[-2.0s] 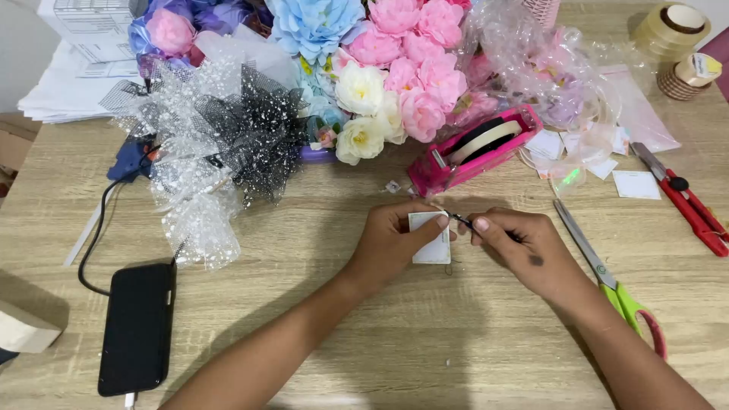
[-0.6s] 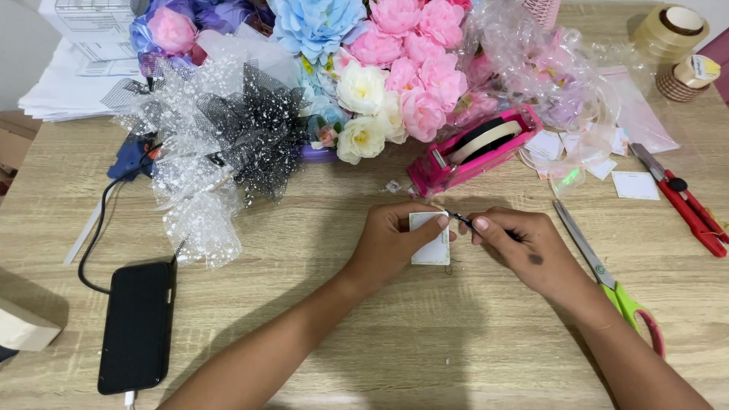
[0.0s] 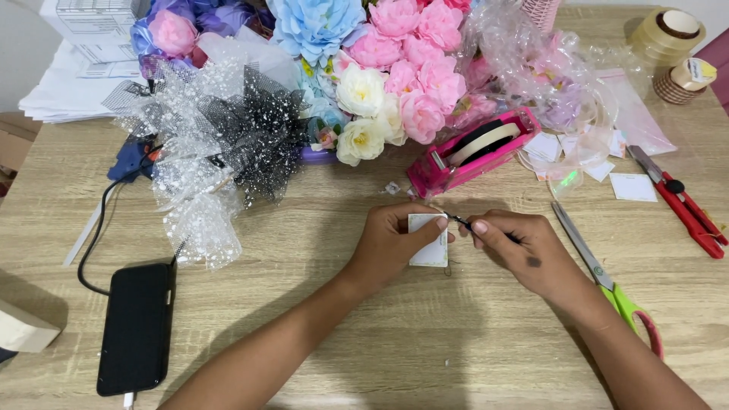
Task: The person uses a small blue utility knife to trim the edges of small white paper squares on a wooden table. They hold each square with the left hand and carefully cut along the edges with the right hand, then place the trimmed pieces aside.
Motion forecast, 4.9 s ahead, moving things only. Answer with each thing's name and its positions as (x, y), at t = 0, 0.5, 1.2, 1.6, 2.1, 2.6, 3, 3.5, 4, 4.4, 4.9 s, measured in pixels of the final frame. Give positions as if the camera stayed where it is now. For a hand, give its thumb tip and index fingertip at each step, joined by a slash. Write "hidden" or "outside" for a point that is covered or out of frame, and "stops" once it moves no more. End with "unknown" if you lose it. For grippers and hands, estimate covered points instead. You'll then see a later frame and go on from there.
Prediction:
small white paper card: (428, 240) (423, 233) (420, 222) (421, 222) (419, 223) (419, 223) (419, 223) (418, 224) (418, 224) (418, 223) (437, 236)
left hand: (449, 224)/(452, 220) (448, 220)/(449, 227) (442, 216)/(444, 232) (442, 216)/(443, 232) (441, 216)/(443, 234) (440, 217)/(442, 236) (438, 216)/(441, 236) (439, 216)/(440, 235) (440, 218)/(442, 237) (441, 216)/(442, 234) (444, 221)/(446, 213)
right hand: (478, 221)/(473, 250) (489, 217)/(481, 243) (478, 218)/(467, 237) (478, 218)/(467, 239) (477, 216)/(467, 240) (477, 218)/(461, 231) (476, 218)/(458, 230) (476, 218)/(466, 242) (476, 217)/(471, 247) (486, 205)/(481, 247) (483, 214)/(453, 220)

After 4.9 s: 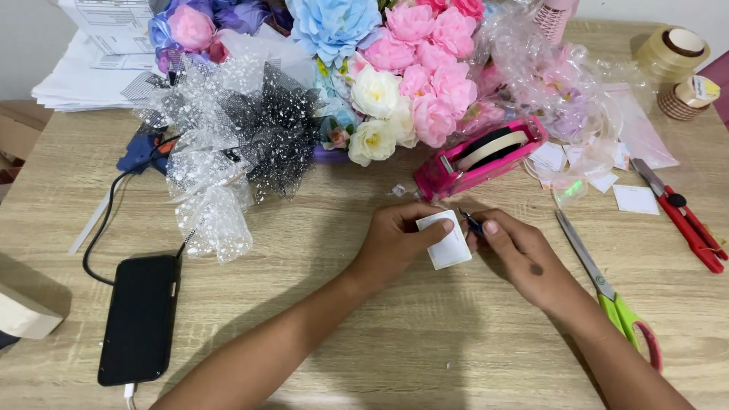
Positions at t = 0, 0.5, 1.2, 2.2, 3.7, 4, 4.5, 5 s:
small white paper card: (444, 239) (442, 239) (441, 239) (441, 239) (448, 224) (466, 237) (459, 346) (413, 315)
blue-handled cutting nippers: (478, 230) (477, 230) (477, 232) (475, 231) (498, 211) (561, 199) (577, 310) (496, 269)
left hand: (452, 225)/(454, 217) (452, 225)/(454, 213) (451, 224)/(453, 211) (449, 223)/(451, 211) (438, 211)/(435, 205) (460, 248)/(470, 196) (451, 341)/(442, 347) (421, 291)/(434, 230)
right hand: (490, 219)/(460, 224) (485, 222)/(460, 227) (483, 222)/(462, 237) (483, 223)/(463, 240) (464, 230)/(476, 210) (497, 215)/(523, 185) (497, 308)/(514, 294) (535, 278)/(472, 240)

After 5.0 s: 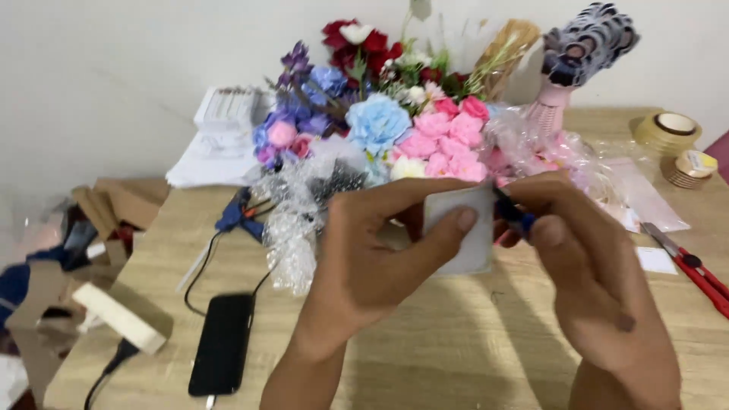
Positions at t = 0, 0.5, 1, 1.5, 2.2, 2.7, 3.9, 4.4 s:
small white paper card: (459, 230) (449, 227) (449, 230) (442, 231) stops
blue-handled cutting nippers: (518, 216) (479, 223) (479, 228) (481, 232) stops
left hand: (466, 210)/(475, 181) (456, 220)/(454, 218) (460, 213)/(456, 220) (453, 222)/(449, 223) (455, 224)/(455, 221) stops
right hand: (543, 215)/(503, 201) (489, 211)/(466, 219) (488, 216)/(463, 228) (492, 220)/(464, 230) (494, 221)/(468, 229) (493, 225)/(469, 234) (494, 222)/(472, 231) (498, 224)/(477, 232)

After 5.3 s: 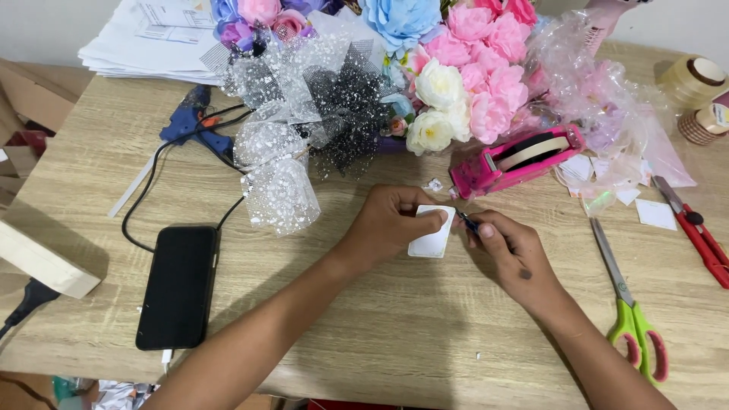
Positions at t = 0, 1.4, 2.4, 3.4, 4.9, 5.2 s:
left hand: (443, 222)/(446, 217) (445, 223)/(446, 216) (449, 226)/(452, 220) (449, 226)/(453, 206) (451, 223)/(444, 240) (452, 225)/(445, 241)
right hand: (485, 222)/(463, 230) (485, 223)/(462, 233) (491, 228)/(469, 243) (488, 222)/(461, 230) stops

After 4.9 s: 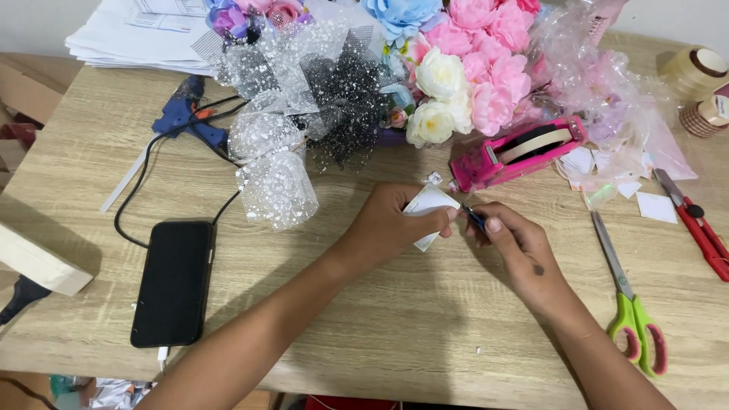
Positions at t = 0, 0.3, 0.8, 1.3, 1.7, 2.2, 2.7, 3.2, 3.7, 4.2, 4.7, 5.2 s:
small white paper card: (429, 214) (430, 216) (431, 215) (431, 215) (430, 215) (430, 214) (431, 215) (439, 212) (436, 211) (445, 212) (472, 215) (462, 214)
blue-handled cutting nippers: (478, 222) (479, 224) (478, 226) (479, 228) (478, 227) (478, 227) (479, 229) (481, 221) (495, 218) (511, 222) (535, 208) (509, 220)
left hand: (454, 218)/(446, 235) (455, 219)/(448, 236) (454, 217)/(449, 235) (455, 219)/(449, 232) (453, 219)/(449, 233) (454, 219)/(448, 234) (455, 219)/(449, 235) (451, 199)/(454, 213) (456, 215)/(458, 223) (456, 225)/(453, 223) (459, 234)/(453, 238) (448, 204)/(451, 203)
right hand: (493, 216)/(464, 217) (491, 217)/(461, 222) (490, 217)/(462, 232) (489, 219)/(463, 240) (492, 218)/(468, 241) (488, 219)/(463, 244) (488, 218)/(468, 252) (506, 212)/(462, 214) (525, 208)/(474, 208) (490, 233)/(489, 202) (503, 220)/(507, 204) (486, 224)/(481, 212)

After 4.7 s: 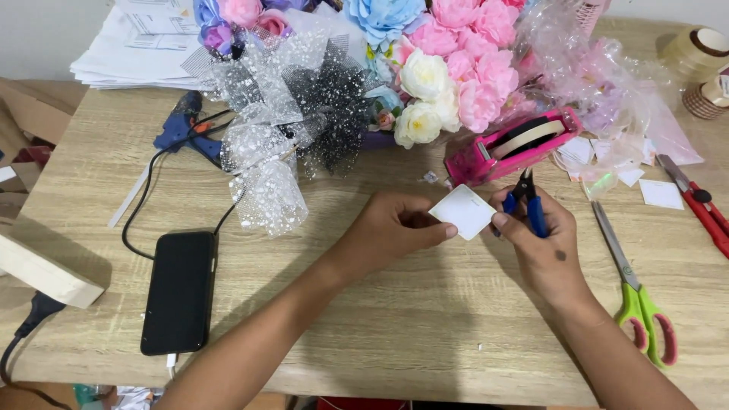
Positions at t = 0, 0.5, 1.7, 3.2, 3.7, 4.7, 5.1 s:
small white paper card: (462, 212) (453, 211) (419, 206) (428, 217) (425, 219) (438, 214) (425, 210)
blue-handled cutting nippers: (526, 202) (501, 215) (488, 222) (481, 225) (484, 225) (493, 227) (487, 230)
left hand: (449, 231)/(444, 235) (437, 203)/(440, 201) (439, 201)/(438, 199) (447, 218)/(460, 208) (444, 218)/(455, 208) (464, 213)/(472, 216) (459, 216)/(456, 218)
right hand: (495, 216)/(499, 199) (478, 220)/(473, 208) (473, 223)/(461, 212) (481, 219)/(455, 216) (481, 223)/(460, 212) (493, 221)/(484, 255) (482, 222)/(458, 212)

